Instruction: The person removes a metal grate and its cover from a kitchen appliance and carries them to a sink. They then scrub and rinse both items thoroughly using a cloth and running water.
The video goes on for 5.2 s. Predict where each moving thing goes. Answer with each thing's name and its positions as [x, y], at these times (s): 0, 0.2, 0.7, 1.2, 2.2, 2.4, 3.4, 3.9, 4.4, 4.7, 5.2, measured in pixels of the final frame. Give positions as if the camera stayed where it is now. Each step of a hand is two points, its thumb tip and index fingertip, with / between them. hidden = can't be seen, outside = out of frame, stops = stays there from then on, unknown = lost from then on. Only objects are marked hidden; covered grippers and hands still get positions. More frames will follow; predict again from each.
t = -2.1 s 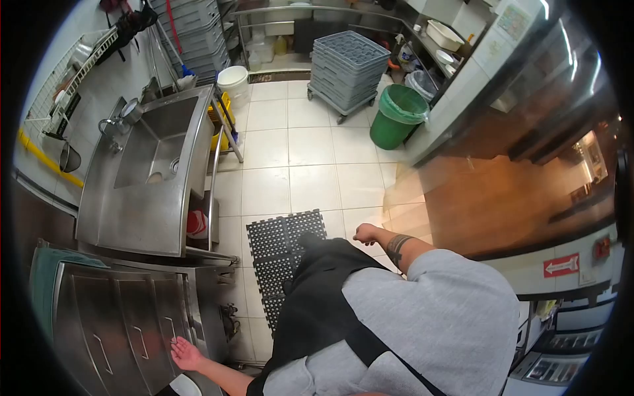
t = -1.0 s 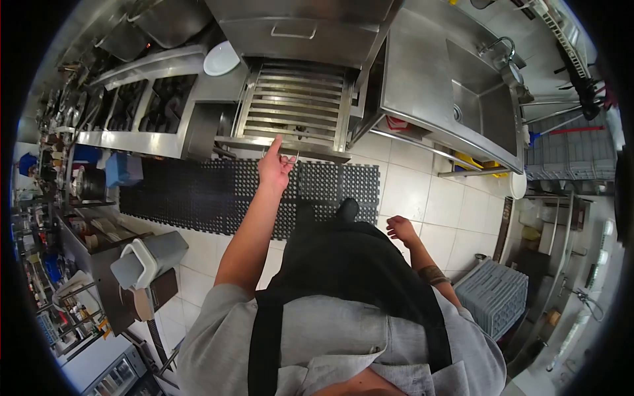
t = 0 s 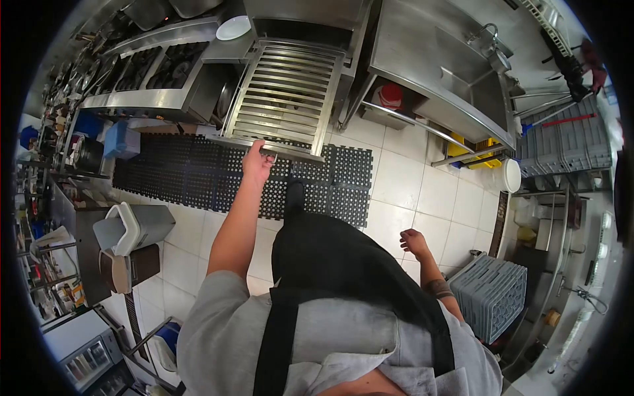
slatted steel grate drawer with handled front panel: [282, 101] [287, 106] [275, 153] [258, 242] [515, 49] [522, 59] [501, 54] [477, 54] [467, 53] [468, 54] [472, 42]
left hand: [263, 138]/[263, 143] [266, 143]/[267, 147] [188, 134]/[199, 146] [226, 202]/[227, 215] outside [532, 6]/[532, 10] [506, 41]/[504, 39] [471, 41]/[468, 37] [459, 38]/[456, 38] [459, 38]/[455, 38] [486, 43]/[487, 47]
right hand: [402, 232]/[400, 234] [412, 255]/[410, 257] [416, 277]/[413, 278] [415, 283]/[413, 288] [469, 215]/[465, 219] [480, 209]/[477, 212] [493, 185]/[489, 189] [506, 83]/[505, 84] [476, 44]/[477, 37] [467, 53]/[471, 50] [488, 34]/[488, 39]

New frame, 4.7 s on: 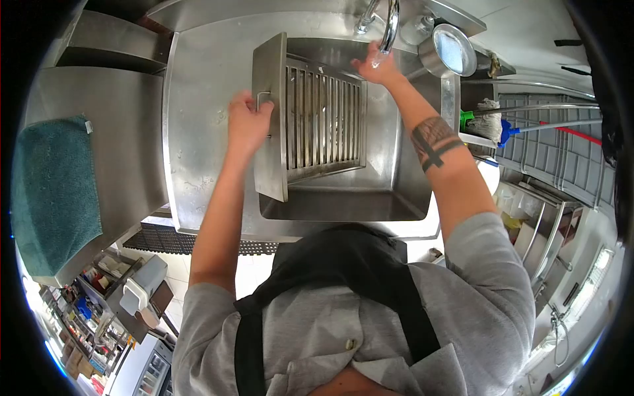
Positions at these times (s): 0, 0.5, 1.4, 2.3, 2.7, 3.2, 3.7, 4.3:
slatted steel grate drawer with handled front panel: [312, 119] [300, 108] [310, 122] [316, 118] [316, 118] [316, 118] [316, 118] [312, 114]
small light blue cleaning cloth: [450, 51] [450, 51] [450, 51] [450, 51] [450, 51] [450, 51] [450, 51] [408, 62]
chrome swivel faucet: [388, 22] [388, 22] [303, 37] [354, 16] stops
left hand: [272, 105]/[268, 102] [381, 47]/[390, 53] [260, 136]/[251, 124] [240, 133]/[244, 128] [241, 133]/[245, 128] [241, 112]/[239, 106] [362, 62]/[364, 68] [255, 119]/[264, 118]
right hand: [357, 62]/[371, 43] [360, 44]/[371, 49] [296, 9]/[315, 13] [317, 11]/[324, 20] [314, 19]/[312, 45] [324, 26]/[311, 62] [422, 44]/[419, 44] [406, 58]/[410, 57]

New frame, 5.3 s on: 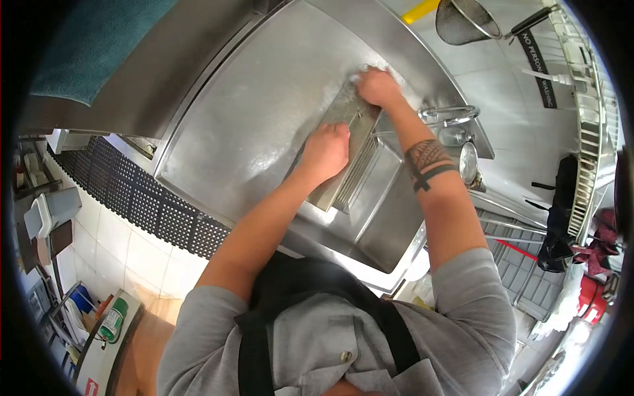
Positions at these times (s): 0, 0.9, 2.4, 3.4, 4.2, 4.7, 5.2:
slatted steel grate drawer with handled front panel: [355, 158] [346, 142] [332, 159] [320, 148] [326, 149] hidden hidden
small light blue cleaning cloth: [365, 75] [333, 177] [367, 128] [382, 128] [429, 138] hidden hidden
left hand: [346, 135]/[343, 134] [358, 129]/[355, 134] [370, 147]/[354, 127] [358, 108]/[355, 108] [365, 113]/[364, 112] unknown
right hand: [358, 83]/[358, 80] [330, 192]/[331, 182] [353, 128]/[363, 125] [368, 130]/[373, 124] [436, 134]/[433, 135] unknown

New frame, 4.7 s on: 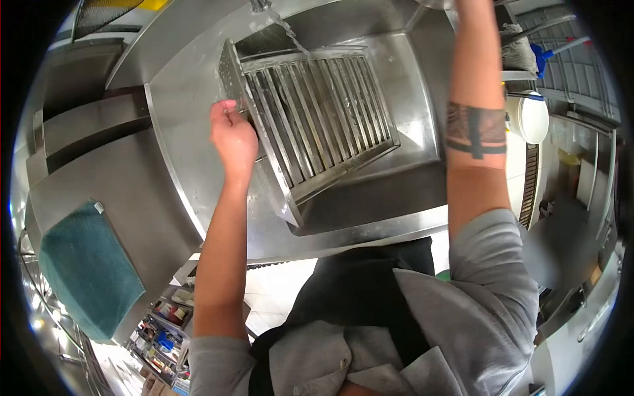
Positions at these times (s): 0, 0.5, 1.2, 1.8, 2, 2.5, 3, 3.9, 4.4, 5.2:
small light blue cleaning cloth: hidden hidden [284, 92] [284, 100] [303, 164] [260, 105] [249, 79] [302, 184] [313, 169] [323, 141]

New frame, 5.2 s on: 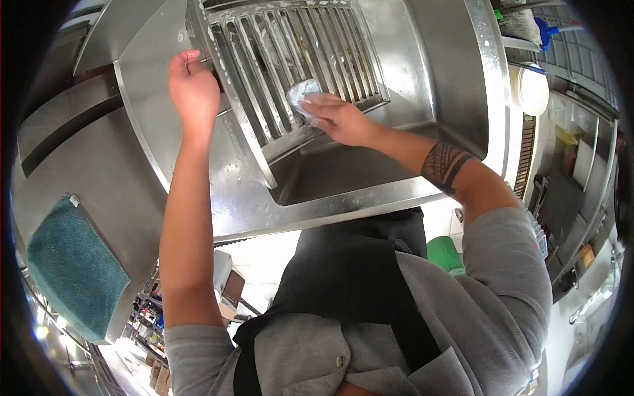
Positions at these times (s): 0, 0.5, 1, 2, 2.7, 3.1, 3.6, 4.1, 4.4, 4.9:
slatted steel grate drawer with handled front panel: [285, 69] [284, 75] [282, 71] [279, 66] [283, 64] [285, 62] [288, 54] [285, 47] [291, 43] [294, 40]
small light blue cleaning cloth: [304, 97] [302, 109] [305, 117] [302, 114] [311, 109] [280, 33] [293, 65] [297, 75] [212, 10] [212, 13]
left hand: [193, 61]/[197, 56] [191, 61]/[195, 54] [191, 62]/[196, 53] [192, 59]/[198, 53] [191, 60]/[193, 50] [190, 56]/[192, 49] [189, 47]/[191, 44] [191, 38]/[193, 37] [190, 38]/[195, 38] [190, 35]/[194, 33]
right hand: [313, 115]/[303, 102] [301, 109]/[294, 84] [310, 112]/[304, 99] [308, 102]/[297, 87] [319, 105]/[310, 94] [290, 61]/[283, 36] [310, 82]/[294, 71] [311, 86]/[302, 75] [223, 29]/[208, 21] [221, 33]/[212, 24]

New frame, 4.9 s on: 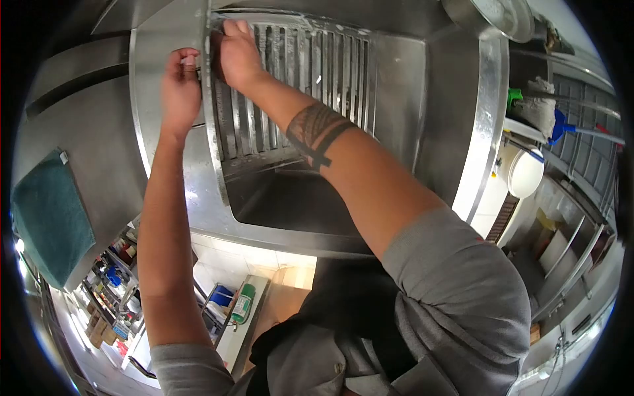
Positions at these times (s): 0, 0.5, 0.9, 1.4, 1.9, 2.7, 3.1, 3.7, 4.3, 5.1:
slatted steel grate drawer with handled front panel: [287, 84] [280, 90] [282, 87] [283, 89] [284, 91] [284, 101] [282, 104] [282, 108] [280, 119] [281, 105]
small light blue cleaning cloth: [224, 26] [312, 23] [307, 25] [311, 30] [363, 72] [363, 60] [332, 141] [300, 147] [306, 144] [286, 107]
right hand: [227, 50]/[220, 38] [313, 37]/[317, 30] [316, 39]/[315, 33] [317, 46]/[316, 40] [359, 79]/[361, 74] [348, 79]/[353, 78] [337, 141]/[343, 137] [313, 152]/[306, 144] [322, 151]/[308, 150] [295, 119]/[289, 100]

